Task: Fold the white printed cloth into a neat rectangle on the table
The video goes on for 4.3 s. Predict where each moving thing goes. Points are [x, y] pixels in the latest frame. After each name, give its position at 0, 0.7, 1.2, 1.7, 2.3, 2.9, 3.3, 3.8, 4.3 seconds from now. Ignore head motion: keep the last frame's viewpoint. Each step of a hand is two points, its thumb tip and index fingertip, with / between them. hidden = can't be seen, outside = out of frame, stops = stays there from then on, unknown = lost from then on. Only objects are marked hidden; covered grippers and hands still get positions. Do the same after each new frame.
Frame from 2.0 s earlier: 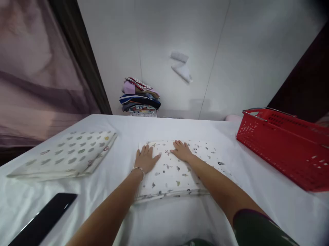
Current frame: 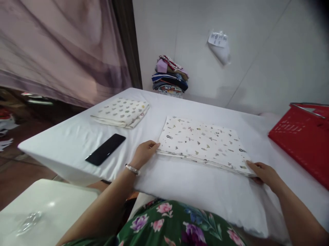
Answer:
left hand: [160, 144]/[157, 149] [162, 146]/[157, 151] [159, 144]/[155, 152] [155, 154]/[156, 156] [157, 154]/[157, 157] [155, 154]/[155, 157] [156, 152]/[156, 156] [156, 150]/[155, 156] [160, 150]/[157, 153]
right hand: [246, 161]/[249, 168] [210, 159]/[208, 155] [164, 149]/[163, 151] [160, 153]/[160, 152] [163, 149]/[161, 149] [161, 156]/[161, 154] [163, 150]/[162, 151] [161, 153]/[163, 154] [164, 148]/[164, 149]

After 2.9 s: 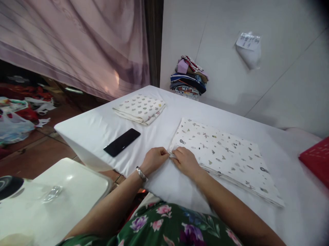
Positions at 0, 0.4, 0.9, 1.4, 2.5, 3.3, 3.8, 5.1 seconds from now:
white printed cloth: [222, 152] [222, 151] [222, 152] [222, 151] [221, 152] [217, 147] hidden [209, 144]
left hand: [168, 155]/[167, 158] [168, 154]/[167, 157] [169, 151]/[166, 157] [173, 152]/[168, 154] [173, 150]/[168, 148] [170, 150]/[166, 146] unknown
right hand: [172, 158]/[172, 156] [176, 153]/[174, 153] [173, 155]/[174, 156] [177, 151]/[177, 152] [173, 157]/[172, 156] [202, 170]/[201, 151] [239, 153]/[241, 147] [182, 117]/[183, 118]

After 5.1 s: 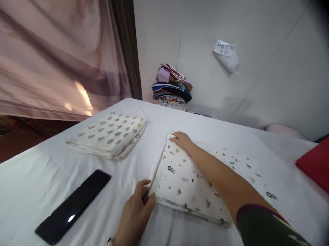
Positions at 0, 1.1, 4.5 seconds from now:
right hand: [170, 138]/[172, 137] [194, 153]/[194, 143] [293, 228]/[299, 237]

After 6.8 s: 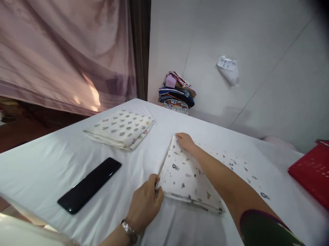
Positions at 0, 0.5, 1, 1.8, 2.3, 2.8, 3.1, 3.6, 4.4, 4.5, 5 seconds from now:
white printed cloth: [212, 172] [210, 172] [209, 170] [209, 171] [214, 173] [212, 175] [217, 175] [219, 175] [244, 183] [243, 183] [250, 186]
left hand: [157, 188]/[158, 184] [158, 188]/[160, 185] [158, 188]/[160, 185] [156, 188]/[157, 184] [157, 183]/[156, 180] [159, 181]/[155, 176] [163, 178]/[158, 174] [177, 166]/[170, 161] [227, 177]/[221, 168] [228, 179]/[223, 170] [227, 179]/[222, 165]
right hand: [179, 138]/[175, 135] [177, 137]/[175, 138] [175, 136]/[172, 138] [172, 141]/[172, 136] [170, 152]/[172, 143] [177, 172]/[178, 160] [160, 204]/[163, 176] [174, 176]/[173, 162] [280, 208]/[280, 200] [281, 209]/[280, 200] [293, 209]/[284, 201]

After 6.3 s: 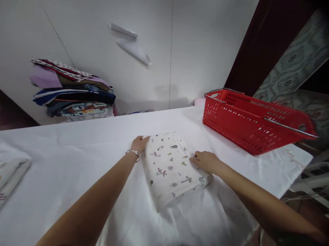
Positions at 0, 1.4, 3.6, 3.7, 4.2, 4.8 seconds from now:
white printed cloth: [174, 166] [175, 164] [138, 171] [129, 155] [130, 168] [133, 189]
left hand: [150, 136]/[146, 139] [136, 149]/[136, 151] [65, 138]/[68, 137] [47, 130]/[53, 126] [17, 238]/[29, 221] outside
right hand: [191, 158]/[196, 160] [186, 152]/[188, 144] [182, 128]/[180, 127] [183, 117]/[182, 116] [200, 157]/[193, 156] [203, 184]/[189, 178]

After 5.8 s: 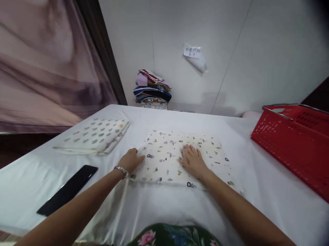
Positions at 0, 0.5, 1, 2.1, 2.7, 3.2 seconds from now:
white printed cloth: [182, 158] [182, 157] [184, 158] [204, 158] [209, 161] [210, 162]
left hand: [145, 155]/[139, 154] [146, 156]/[139, 155] [147, 156]/[141, 157] [226, 154]/[222, 155] [201, 155]/[197, 144] [203, 158]/[200, 149]
right hand: [181, 161]/[183, 150] [182, 161]/[183, 152] [182, 162]/[182, 152] [227, 145]/[209, 148] [224, 151]/[222, 149] [224, 152]/[229, 154]

